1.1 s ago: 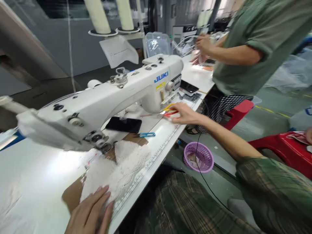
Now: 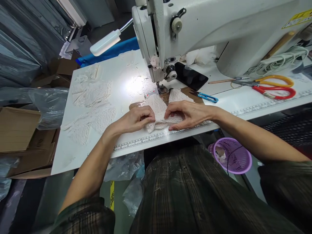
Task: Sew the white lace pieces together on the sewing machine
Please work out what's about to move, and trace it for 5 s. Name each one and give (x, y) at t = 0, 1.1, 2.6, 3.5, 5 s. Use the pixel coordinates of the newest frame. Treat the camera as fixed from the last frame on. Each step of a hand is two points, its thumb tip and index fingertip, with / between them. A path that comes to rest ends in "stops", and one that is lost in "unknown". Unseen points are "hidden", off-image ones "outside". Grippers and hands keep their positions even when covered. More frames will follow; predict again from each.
left hand: (156, 120)/(154, 124) (154, 118)/(151, 122) (155, 122)/(154, 126) (157, 124)/(156, 126) (158, 125)/(157, 116)
right hand: (170, 130)/(167, 122) (166, 121)/(174, 117) (162, 119)/(172, 117) (162, 120)/(173, 116) (159, 116)/(172, 112)

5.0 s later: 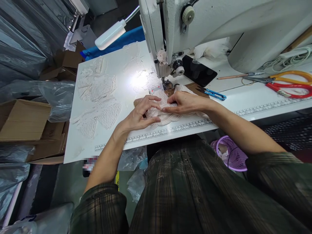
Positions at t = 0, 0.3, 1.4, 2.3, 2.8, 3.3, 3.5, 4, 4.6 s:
left hand: (162, 121)/(161, 113) (162, 119)/(160, 122) (162, 121)/(162, 111) (161, 116)/(158, 120) (161, 119)/(159, 122) (159, 111)/(157, 116) (161, 119)/(160, 112) (161, 118)/(159, 122) (161, 122)/(161, 115)
right hand: (163, 113)/(177, 109) (164, 113)/(176, 110) (163, 112)/(176, 109) (164, 119)/(176, 110) (161, 111)/(173, 110) (163, 120)/(174, 110) (161, 111)/(175, 109) stops

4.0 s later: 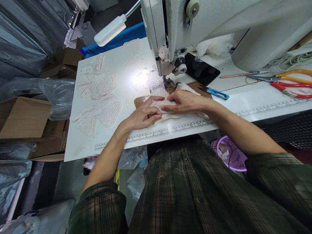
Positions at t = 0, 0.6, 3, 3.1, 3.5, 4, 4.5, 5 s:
stack of white lace pieces: (166, 110) (167, 110) (160, 109) (148, 109) (152, 115) (167, 114) (180, 103) (293, 88)
left hand: (162, 118)/(160, 121) (162, 121)/(162, 115) (154, 118)/(155, 107) (138, 115)/(140, 106) (137, 113)/(137, 112) (155, 107)/(151, 102) (169, 95)/(159, 92) (276, 88)/(248, 88)

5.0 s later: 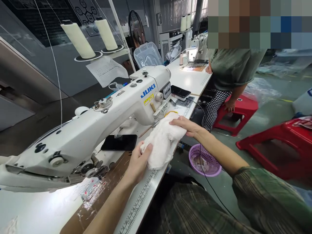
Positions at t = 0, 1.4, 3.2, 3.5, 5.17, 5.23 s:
stack of white lace pieces: (162, 140) (174, 118) (160, 133) stops
left hand: (156, 145)/(153, 145) (165, 140)/(159, 135) outside/(91, 217) (79, 198)/(76, 194) outside outside
right hand: (168, 126)/(168, 126) (174, 105)/(174, 103) unknown

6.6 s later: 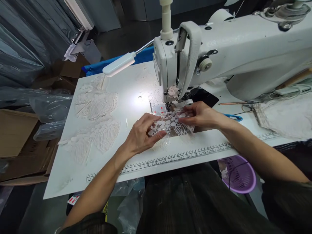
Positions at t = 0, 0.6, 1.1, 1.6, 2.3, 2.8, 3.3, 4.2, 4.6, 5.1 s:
single white lace piece: (171, 124) (160, 129) (160, 129) (161, 127) (160, 128) (161, 127) (161, 126) (165, 128) stops
left hand: (166, 134)/(163, 119) (154, 126)/(147, 114) (155, 126)/(148, 114) (155, 128)/(147, 114) (153, 124)/(146, 114) (155, 125)/(146, 114) (154, 125)/(145, 113) (165, 125)/(165, 119) (165, 125)/(166, 117) (165, 121)/(167, 113)
right hand: (176, 122)/(177, 119) (173, 125)/(166, 120) (172, 124)/(164, 119) (177, 127)/(167, 126) (174, 125)/(165, 122) (178, 124)/(168, 122) (176, 130)/(167, 129) (176, 130)/(167, 129) (175, 131)/(166, 128) (175, 127)/(167, 123)

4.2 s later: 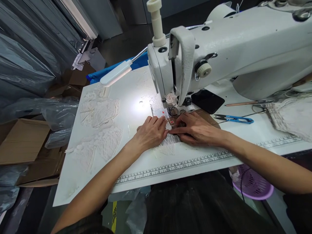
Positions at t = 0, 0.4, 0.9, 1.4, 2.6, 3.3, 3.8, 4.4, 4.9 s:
single white lace piece: (167, 133) (168, 134) (167, 131) (168, 130) (168, 127) (166, 122) (160, 120) (164, 118) (163, 116)
left hand: (168, 130)/(168, 123) (167, 130)/(168, 122) (167, 125)/(170, 117) (167, 124)/(170, 116) (168, 127)/(171, 120) (163, 115)/(162, 108) (150, 113)/(155, 105) (167, 132)/(167, 133) (170, 131)/(169, 125)
right hand: (179, 136)/(169, 135) (178, 136)/(169, 133) (178, 133)/(170, 128) (178, 132)/(170, 128) (178, 128)/(170, 125) (180, 122)/(173, 115) (189, 121)/(182, 116) (190, 120)/(182, 116) (172, 127)/(171, 126)

